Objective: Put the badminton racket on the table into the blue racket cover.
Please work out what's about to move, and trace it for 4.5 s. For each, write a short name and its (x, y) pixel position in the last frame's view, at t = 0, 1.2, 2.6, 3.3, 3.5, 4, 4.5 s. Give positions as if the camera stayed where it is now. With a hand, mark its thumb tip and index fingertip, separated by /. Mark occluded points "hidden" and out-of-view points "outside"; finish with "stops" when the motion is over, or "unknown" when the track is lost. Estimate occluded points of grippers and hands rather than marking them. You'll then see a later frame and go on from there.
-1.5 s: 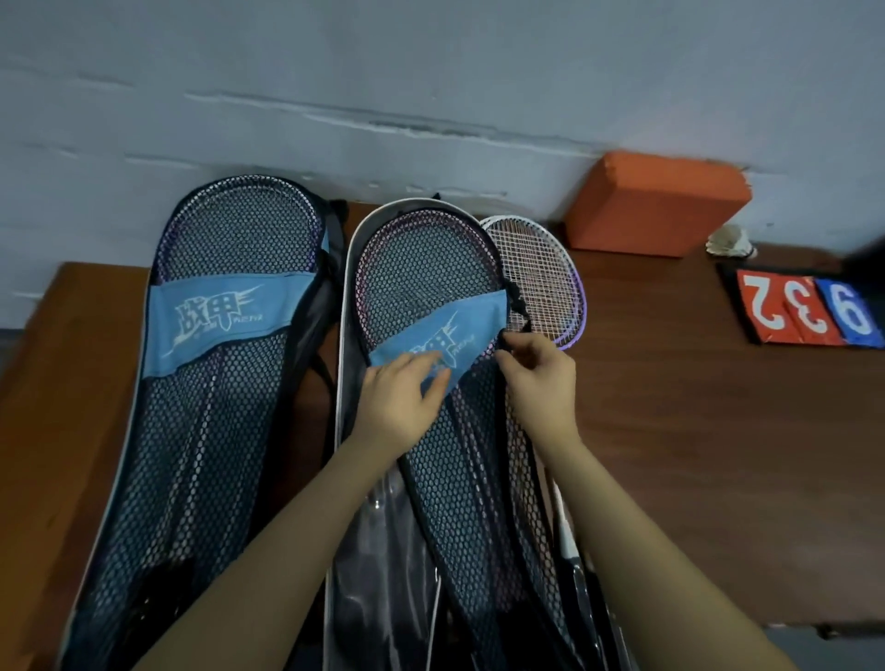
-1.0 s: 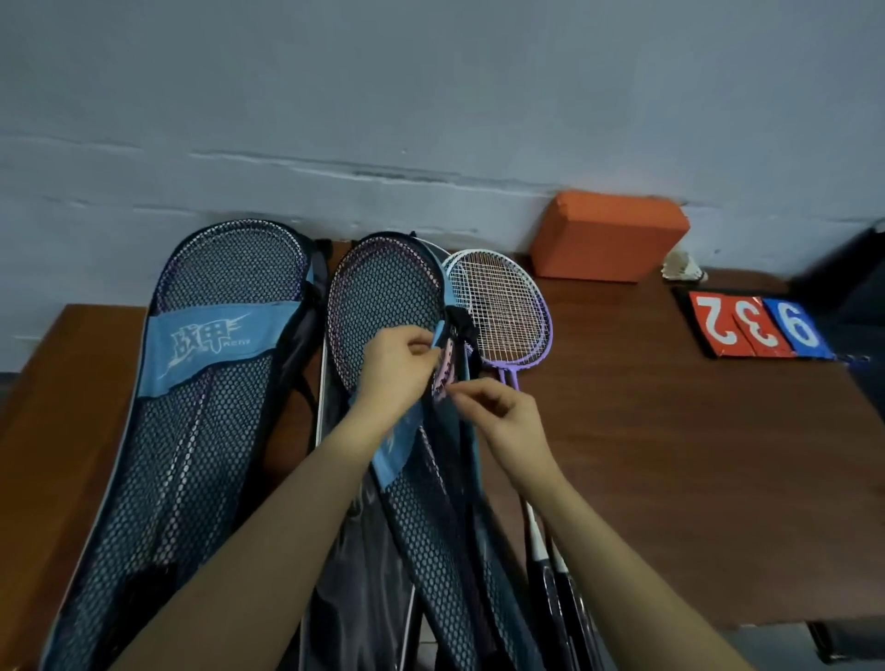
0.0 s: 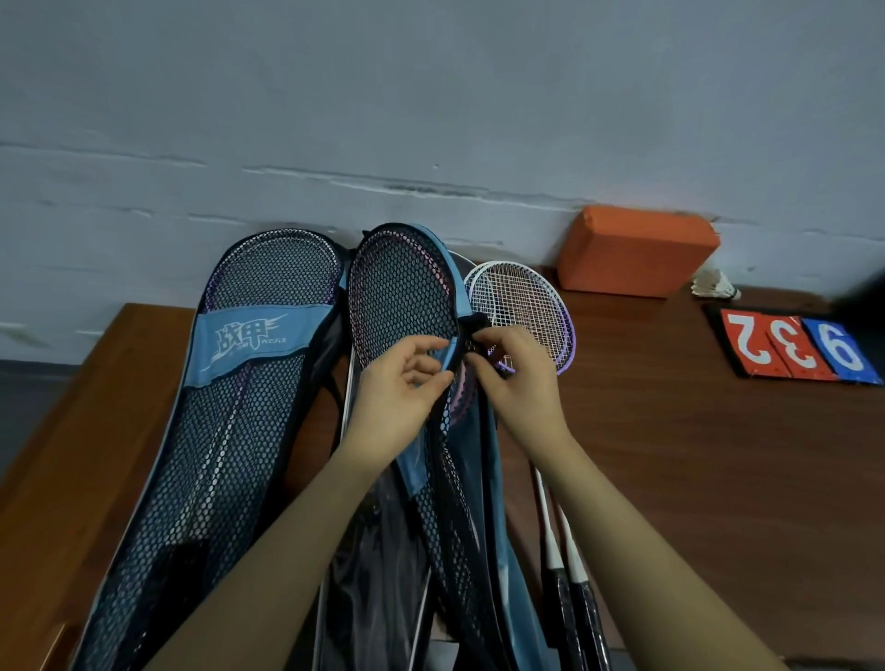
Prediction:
blue mesh racket cover: (445, 450) (443, 453) (504, 479) (520, 517) (537, 532) (536, 520) (554, 522)
left hand: (450, 372)/(449, 344) (459, 355)/(469, 351) (524, 440)/(543, 419) (525, 434)/(531, 421) (609, 571)/(627, 539) (573, 525)/(586, 505) (635, 554)/(638, 551)
right hand: (468, 354)/(474, 338) (498, 388)/(483, 378) (570, 456)/(561, 459) (649, 559)/(643, 570) (649, 567)/(649, 576) (717, 643)/(709, 653) (757, 661)/(752, 669)

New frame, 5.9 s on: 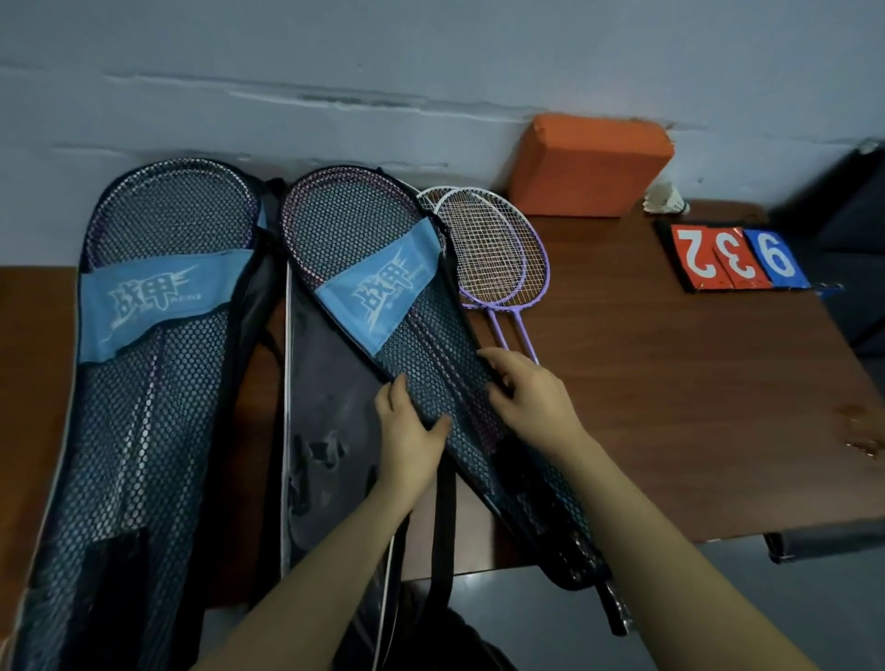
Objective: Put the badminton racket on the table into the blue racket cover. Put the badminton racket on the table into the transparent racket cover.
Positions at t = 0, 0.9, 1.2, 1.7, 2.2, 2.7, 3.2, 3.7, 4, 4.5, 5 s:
blue mesh racket cover: (426, 360) (415, 477) (313, 446) (137, 449) (160, 436) (152, 448) (137, 413) stops
transparent racket cover: (335, 415) (335, 415) (335, 415) (335, 415) (335, 415) (335, 415) (362, 396) (366, 404) (380, 407) (368, 422) (369, 419)
left hand: (449, 411)/(401, 370) (337, 456)/(323, 398) (199, 435)/(189, 374) (3, 407)/(3, 362) (28, 455)/(27, 412) (134, 445)/(124, 413) (329, 442)/(320, 412) (328, 445)/(304, 406) (329, 454)/(314, 410) (350, 369)/(351, 344) (371, 358)/(371, 330)
right hand: (492, 383)/(480, 346) (465, 430)/(455, 397) (350, 405)/(343, 367) (97, 401)/(93, 371) (155, 444)/(174, 401) (249, 430)/(250, 398) (412, 410)/(419, 395) (408, 416)/(428, 402) (423, 410)/(425, 409) (394, 403)/(395, 398) (379, 410)/(378, 408)

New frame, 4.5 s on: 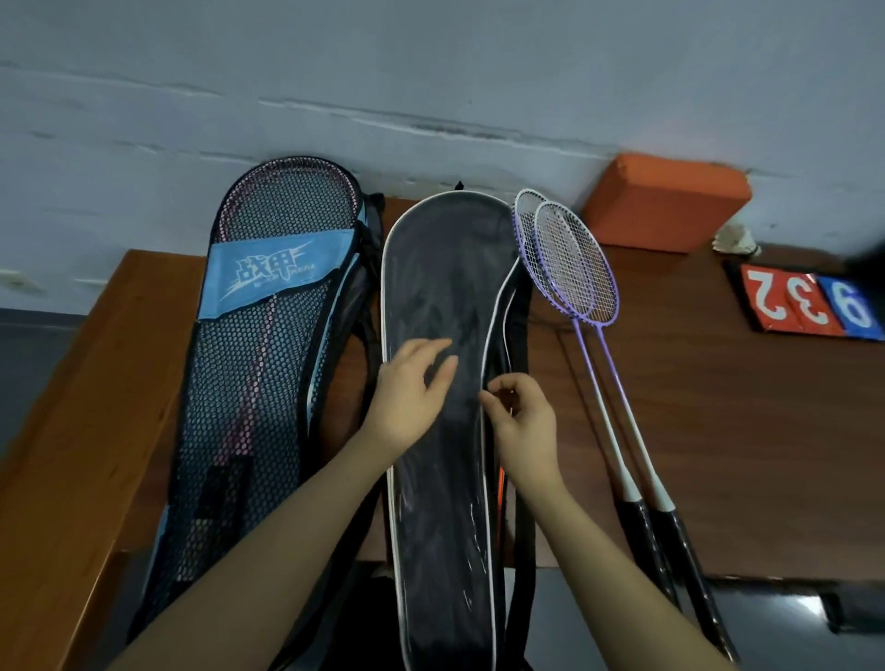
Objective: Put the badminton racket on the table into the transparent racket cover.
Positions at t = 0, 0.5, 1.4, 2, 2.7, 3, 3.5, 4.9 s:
transparent racket cover: (442, 415) (448, 413) (448, 417) (511, 382) (517, 383) (517, 379) (512, 371) (509, 376)
purple and white badminton racket: (585, 350) (585, 350) (585, 350) (585, 350) (589, 340) (607, 329) (600, 343) (611, 363)
left hand: (451, 359)/(450, 338) (467, 352)/(467, 329) (470, 373)/(463, 325) (492, 340)/(485, 309) (502, 336)/(495, 306) (510, 329)/(501, 301) (504, 329)/(498, 302) (503, 327)/(495, 299)
right hand: (484, 394)/(487, 388) (472, 398)/(474, 395) (488, 379)/(494, 361) (595, 377)/(605, 358) (595, 352)/(597, 340) (616, 354)/(611, 345) (613, 373)/(610, 366) (615, 382)/(617, 353)

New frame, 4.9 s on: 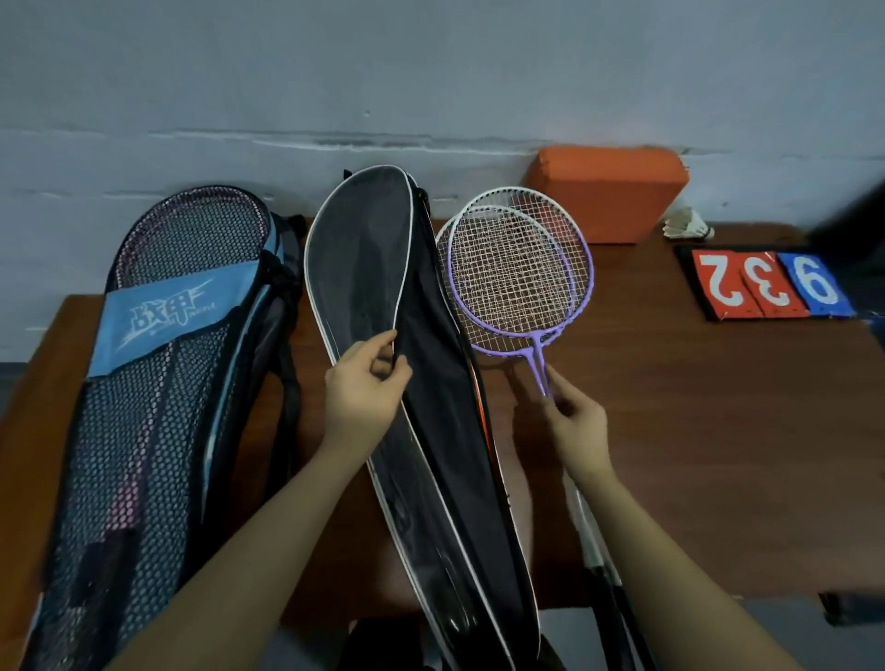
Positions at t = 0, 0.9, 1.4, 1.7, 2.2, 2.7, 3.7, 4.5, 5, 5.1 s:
transparent racket cover: (419, 408) (432, 430) (439, 420) (410, 403) (374, 418) (384, 436) (412, 517) (443, 563) (473, 621) (479, 633)
purple and white badminton racket: (543, 376) (534, 435) (479, 399) (434, 369) (429, 420) (421, 410) (436, 487) (451, 510) (485, 577) (482, 561)
purple and white badminton racket: (538, 380) (527, 436) (473, 400) (428, 373) (431, 418) (426, 414) (448, 520) (462, 571) outside (501, 662)
left hand: (401, 358)/(393, 328) (425, 328)/(410, 301) (425, 358)/(421, 327) (400, 364)/(395, 330) (410, 370)/(404, 342) (478, 573)/(441, 506) (468, 646)/(462, 606) (517, 633)/(522, 621) (565, 666)/(571, 643) outside/(591, 665)
right hand: (543, 400)/(544, 367) (542, 471)/(538, 438) (480, 441)/(477, 408) (433, 399)/(435, 369) (452, 448)/(455, 419) (526, 601)/(528, 575) outside/(533, 667) outside outside/(581, 661) outside/(589, 658)

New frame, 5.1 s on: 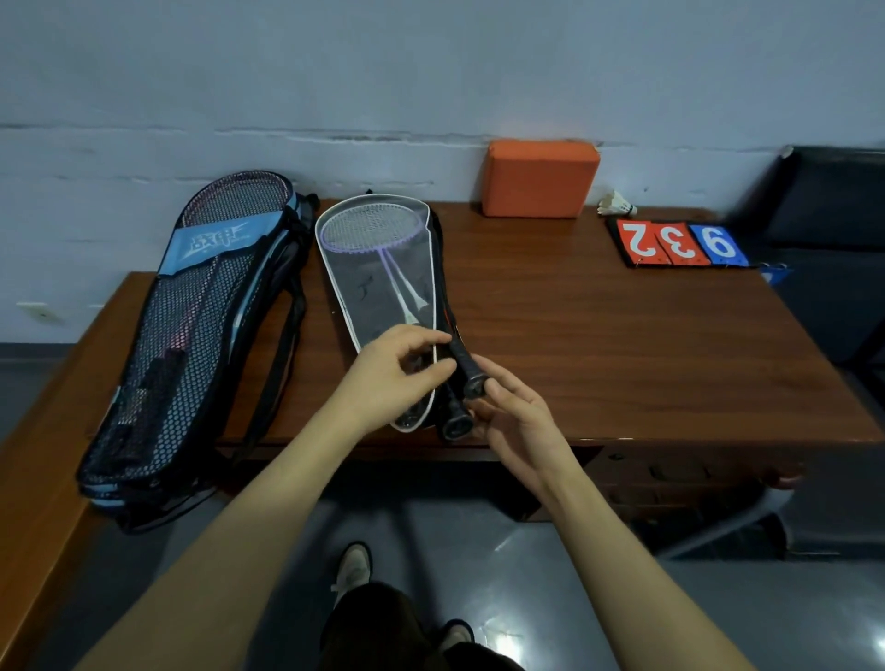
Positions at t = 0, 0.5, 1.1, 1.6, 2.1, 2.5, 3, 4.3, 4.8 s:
transparent racket cover: (387, 300) (384, 296) (382, 293) (382, 291) (415, 308) (414, 304) (409, 304) (386, 261) (388, 266)
purple and white badminton racket: (389, 278) (382, 269) (380, 267) (373, 268) (400, 288) (403, 284) (400, 287) (381, 263) (385, 271)
left hand: (453, 362)/(456, 337) (424, 379)/(432, 345) (432, 360)/(434, 334) (433, 354)/(430, 324) (467, 424)/(480, 397) (443, 380)/(444, 358) (384, 278)/(378, 261) (393, 196)/(389, 198) (386, 206)/(383, 194)
right hand: (477, 382)/(465, 359) (460, 368)/(458, 354) (444, 384)/(463, 344) (451, 377)/(443, 352) (505, 416)/(510, 408) (494, 389)/(508, 385) (444, 282)/(459, 276) (400, 223)/(405, 215) (399, 224)/(394, 221)

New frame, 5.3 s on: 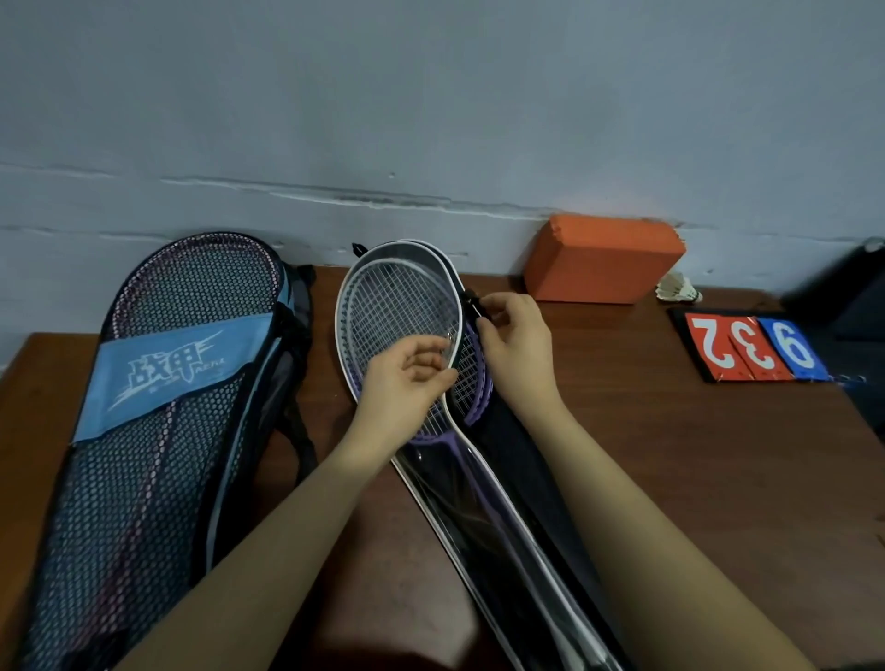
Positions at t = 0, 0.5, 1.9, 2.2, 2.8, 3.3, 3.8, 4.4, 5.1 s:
transparent racket cover: (459, 463) (447, 460) (447, 485) (447, 499) (446, 504) (450, 506) (446, 507) (469, 508) (532, 507)
purple and white badminton racket: (473, 470) (461, 473) (464, 511) (465, 532) (467, 535) (471, 537) (467, 533) (486, 528) (534, 516)
purple and white badminton racket: (463, 473) (451, 476) (451, 516) (453, 536) (458, 540) (461, 542) (457, 538) (476, 533) (524, 521)
left hand: (457, 373)/(451, 344) (448, 383)/(444, 351) (416, 329)/(433, 310) (423, 344)/(431, 334) (425, 344)/(432, 332) (426, 344)/(430, 332) (418, 333)/(424, 320) (499, 412)/(509, 386) (543, 381)/(546, 376)
right hand: (484, 322)/(481, 305) (469, 314)/(471, 301) (453, 315)/(448, 329) (455, 324)/(448, 340) (456, 351)/(471, 348) (457, 369)/(452, 359) (477, 371)/(472, 377) (532, 426)/(519, 422) (608, 472)/(596, 465)

